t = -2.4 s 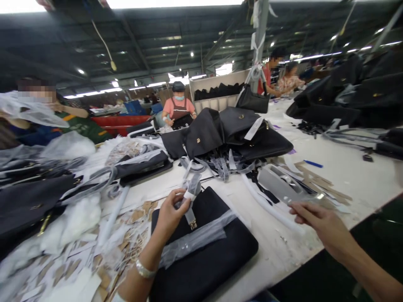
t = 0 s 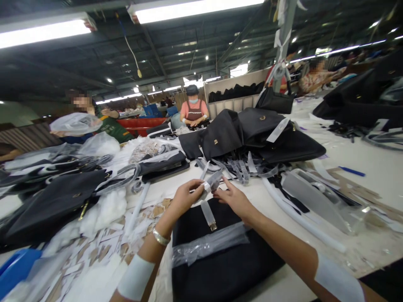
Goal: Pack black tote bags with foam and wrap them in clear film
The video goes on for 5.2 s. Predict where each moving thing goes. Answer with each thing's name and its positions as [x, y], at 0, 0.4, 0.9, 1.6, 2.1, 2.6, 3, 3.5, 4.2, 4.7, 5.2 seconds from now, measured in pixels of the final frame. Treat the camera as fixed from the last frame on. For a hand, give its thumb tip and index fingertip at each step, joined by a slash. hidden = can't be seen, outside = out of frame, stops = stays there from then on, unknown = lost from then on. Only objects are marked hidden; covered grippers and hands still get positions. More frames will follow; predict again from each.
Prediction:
coiled film-wrapped strap: [211, 182] [192, 180] stops
brown hang tag with string: hidden hidden hidden hidden [145, 192] [188, 204] [198, 213] [215, 211] [207, 207] [195, 203] [196, 192]
left hand: [203, 186]/[205, 184] [186, 191]/[189, 189] [181, 214]/[181, 206] [157, 212]/[155, 217] [147, 189]/[149, 187] [163, 183]/[168, 177] [174, 189]/[180, 185] [184, 183]/[187, 179] [186, 200]/[189, 199] [177, 200]/[177, 204] [173, 197]/[176, 193]
right hand: [217, 189]/[219, 177] [224, 235]/[216, 224] [233, 254]/[220, 235] [223, 227]/[211, 220] [206, 206]/[198, 198] [183, 214]/[178, 209] [201, 216]/[191, 206] [197, 186]/[194, 191] [186, 198]/[190, 202] [190, 205]/[185, 203] [190, 197]/[192, 196]

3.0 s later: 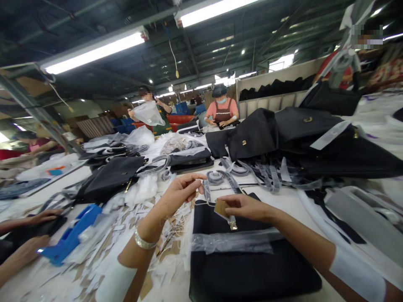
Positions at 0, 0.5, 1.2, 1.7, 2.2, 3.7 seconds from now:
brown hang tag with string: [222, 208] [238, 210] [228, 206] [217, 200] [219, 189] [190, 190]
left hand: [203, 181]/[208, 179] [210, 177]/[213, 174] [209, 195]/[211, 194] [200, 193]/[199, 196] [198, 189]/[200, 186] [188, 185]/[184, 179]
right hand: [224, 211]/[214, 201] [222, 183]/[219, 187] [208, 193]/[212, 198] [212, 200]/[207, 198] [213, 192]/[214, 192] [212, 193]/[209, 192]

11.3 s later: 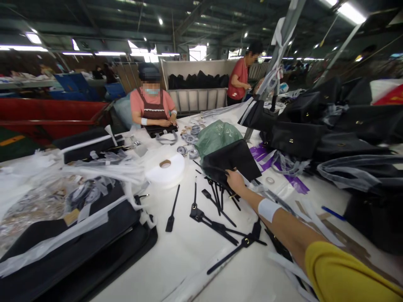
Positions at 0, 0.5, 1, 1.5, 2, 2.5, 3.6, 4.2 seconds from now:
black tote bag with wrapped handles: [232, 164] [252, 155] hidden hidden hidden hidden outside outside
right hand: [225, 173]/[226, 171] [279, 149]/[279, 152] unknown

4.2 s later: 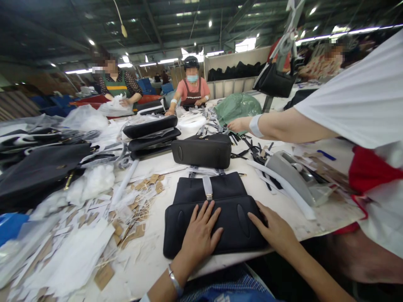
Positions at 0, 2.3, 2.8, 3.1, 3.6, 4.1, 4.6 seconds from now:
black tote bag with film strip: [150, 127] [152, 117] [155, 125] [154, 123] [151, 126] stops
black tote bag with wrapped handles: [215, 216] hidden hidden hidden [215, 208] stops
black tote bag with gold clasp: [201, 150] [201, 150] [201, 150] [201, 150] [201, 150] [204, 153] [228, 131]
left hand: [221, 230]/[222, 209] [152, 124]/[150, 115] [155, 138]/[155, 130] [155, 134]/[156, 126] [194, 176]/[194, 161] [210, 215]/[211, 200] [209, 214]/[209, 200]

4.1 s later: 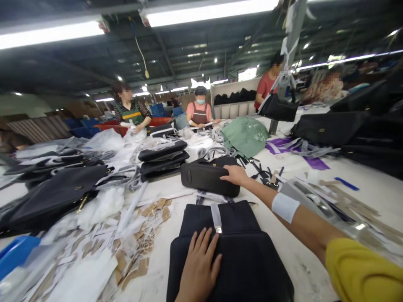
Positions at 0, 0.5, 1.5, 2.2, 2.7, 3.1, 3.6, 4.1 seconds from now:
black tote bag with wrapped handles: [227, 252] [227, 252] [222, 257] [213, 214] [221, 261] [224, 253] [223, 250] [221, 261]
black tote bag with gold clasp: [211, 175] [235, 154] [248, 158] stops
left hand: [219, 252]/[220, 233] [217, 249]/[217, 233] [224, 266]/[223, 240] [198, 212]/[194, 203] outside [187, 281]/[186, 256] [186, 242]/[181, 239] [206, 259]/[210, 240]
right hand: [221, 177]/[224, 170] [242, 147]/[244, 145] [276, 286]/[276, 248] [224, 248]/[225, 211] [232, 277]/[212, 257] [271, 270]/[257, 240] [249, 227]/[253, 220] [245, 246]/[235, 228]

